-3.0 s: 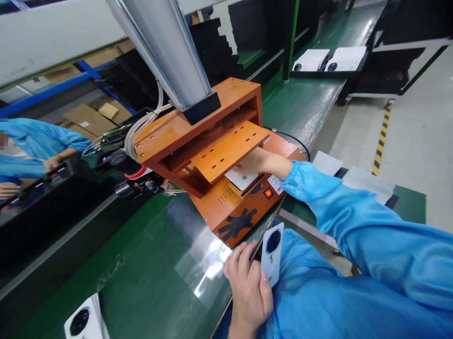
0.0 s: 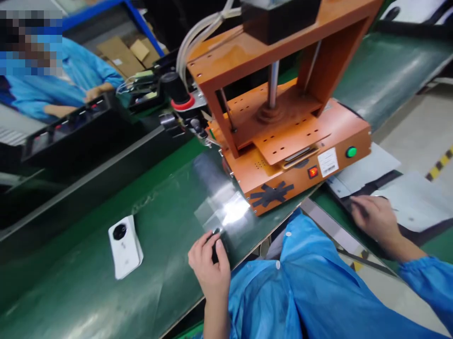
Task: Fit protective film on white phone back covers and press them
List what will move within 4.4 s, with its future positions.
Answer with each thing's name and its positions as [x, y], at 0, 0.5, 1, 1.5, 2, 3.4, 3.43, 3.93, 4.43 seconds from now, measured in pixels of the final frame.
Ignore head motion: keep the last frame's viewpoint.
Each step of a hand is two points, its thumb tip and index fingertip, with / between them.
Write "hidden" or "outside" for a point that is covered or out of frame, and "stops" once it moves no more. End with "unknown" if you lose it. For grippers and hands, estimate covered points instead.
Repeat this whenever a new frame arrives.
white phone back cover: [401, 209] [388, 207] stops
white phone back cover: [124, 247] [124, 247] [124, 247] [124, 247] [125, 242] [214, 251] [213, 251] [214, 251] hidden
clear protective film piece: hidden [212, 230] [202, 227] [228, 245] [228, 244] [199, 236] stops
left hand: [221, 243]/[220, 234] [211, 249]/[204, 238] [211, 244]/[204, 238] [227, 246]/[210, 226] [132, 243]/[111, 257] [231, 273]/[216, 260] stops
right hand: [354, 207]/[350, 201] [224, 244]/[226, 245] [205, 239]/[208, 238] [239, 241]/[234, 244] [240, 241]/[236, 244] [202, 226]/[203, 231] [201, 228]/[202, 232] [197, 235]/[201, 238] [199, 231]/[202, 235]

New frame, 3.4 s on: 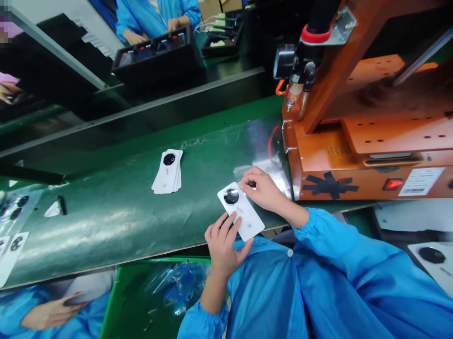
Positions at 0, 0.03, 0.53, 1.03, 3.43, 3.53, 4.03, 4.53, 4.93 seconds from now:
white phone back cover: hidden hidden hidden hidden [402, 155] [402, 155] [407, 135] [334, 237] [342, 235]
white phone back cover: [241, 212] [240, 212] [241, 212] hidden [415, 255] [444, 247] outside [381, 143] [379, 146]
right hand: [242, 186]/[242, 190] [240, 187]/[240, 191] [233, 191]/[235, 195] [235, 189]/[236, 193] outside/[439, 281] outside outside [396, 145]/[381, 137] [394, 156]/[376, 139]

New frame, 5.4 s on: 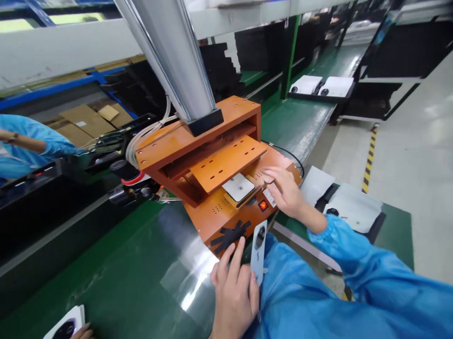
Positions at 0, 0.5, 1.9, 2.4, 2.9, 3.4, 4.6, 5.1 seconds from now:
white phone back cover: [258, 252] [253, 250] [346, 217] [333, 219] stops
white phone back cover: [65, 330] [65, 330] [65, 330] [65, 330] [65, 330] [65, 330] outside outside
clear protective film piece: hidden hidden hidden hidden hidden [164, 280] [181, 329] [186, 318]
left hand: [247, 274]/[251, 279] [246, 269]/[246, 275] [243, 315]/[249, 305] [167, 331]/[160, 311] [164, 293]/[159, 277] [177, 289]/[173, 281] [144, 306]/[103, 317] [126, 313]/[77, 334]
right hand: [266, 187]/[260, 172] [294, 197]/[289, 183] [349, 219]/[348, 216] [278, 249]/[272, 247] [217, 323]/[207, 318] [174, 286]/[177, 284] [192, 311]/[190, 319] [196, 305]/[197, 305]

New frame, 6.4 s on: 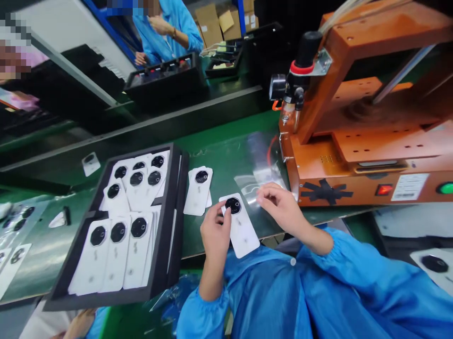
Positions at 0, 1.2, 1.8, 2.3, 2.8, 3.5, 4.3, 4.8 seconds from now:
white phone back cover: hidden hidden hidden hidden hidden [354, 169] [380, 144] [339, 241]
white phone back cover: [239, 225] [243, 221] [244, 222] [245, 224] [379, 238] outside [436, 168] [399, 158]
clear protective film piece: [251, 195] [234, 207] [234, 208] hidden hidden hidden hidden hidden
left hand: [230, 209]/[224, 202] [259, 250]/[243, 229] [258, 251]/[243, 228] [244, 248]/[243, 234] [289, 207]/[295, 193] [326, 172]/[309, 167] [380, 122]/[365, 122] [327, 240]/[319, 248]
right hand: [258, 199]/[259, 204] [239, 202]/[240, 206] [239, 202]/[240, 206] [259, 246]/[247, 234] [383, 275]/[361, 254] outside/[448, 281] [424, 191]/[408, 179] unknown

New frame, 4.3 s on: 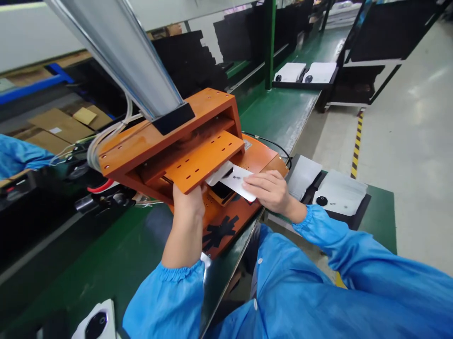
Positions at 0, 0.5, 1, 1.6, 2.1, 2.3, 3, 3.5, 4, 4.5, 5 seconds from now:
white phone back cover: [218, 175] [247, 261] [246, 267] [241, 245] [248, 264] [269, 250] [327, 202] [305, 217] stops
white phone back cover: [239, 181] [228, 181] [217, 182] [224, 184] [224, 184] [224, 184] hidden hidden hidden hidden hidden
clear protective film piece: hidden hidden hidden hidden hidden hidden hidden hidden [152, 280] [147, 282] [176, 304]
left hand: [201, 169]/[196, 170] [236, 273]/[239, 284] [233, 281]/[239, 293] [233, 262]/[234, 265] [237, 280]/[243, 275] [258, 275]/[262, 266] [235, 297]/[240, 288] [198, 331]/[194, 310] [165, 282]/[160, 277] [162, 287]/[164, 279] [140, 282]/[120, 269]

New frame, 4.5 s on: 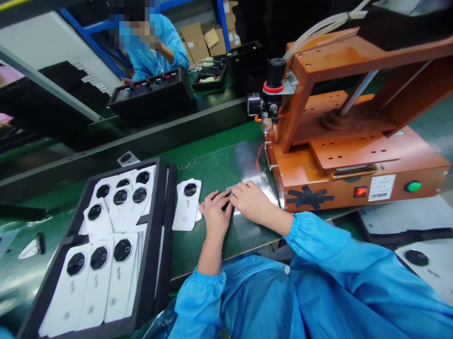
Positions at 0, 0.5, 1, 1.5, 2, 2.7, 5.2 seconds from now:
white phone back cover: [187, 204] [187, 204] [188, 197] [187, 200] [240, 224] [244, 226] [404, 242]
clear protective film piece: [229, 192] [249, 222] [253, 236] [254, 231] [231, 209] [233, 211] hidden
left hand: [231, 203]/[233, 198] [222, 188]/[215, 171] [196, 197]/[178, 193] [183, 195]/[180, 195] [238, 242]/[227, 229] [258, 255]/[244, 230] unknown
right hand: [234, 201]/[235, 200] [261, 226]/[259, 226] [266, 239]/[264, 239] [265, 230]/[263, 233] [239, 205]/[238, 208] [238, 204]/[238, 207] outside

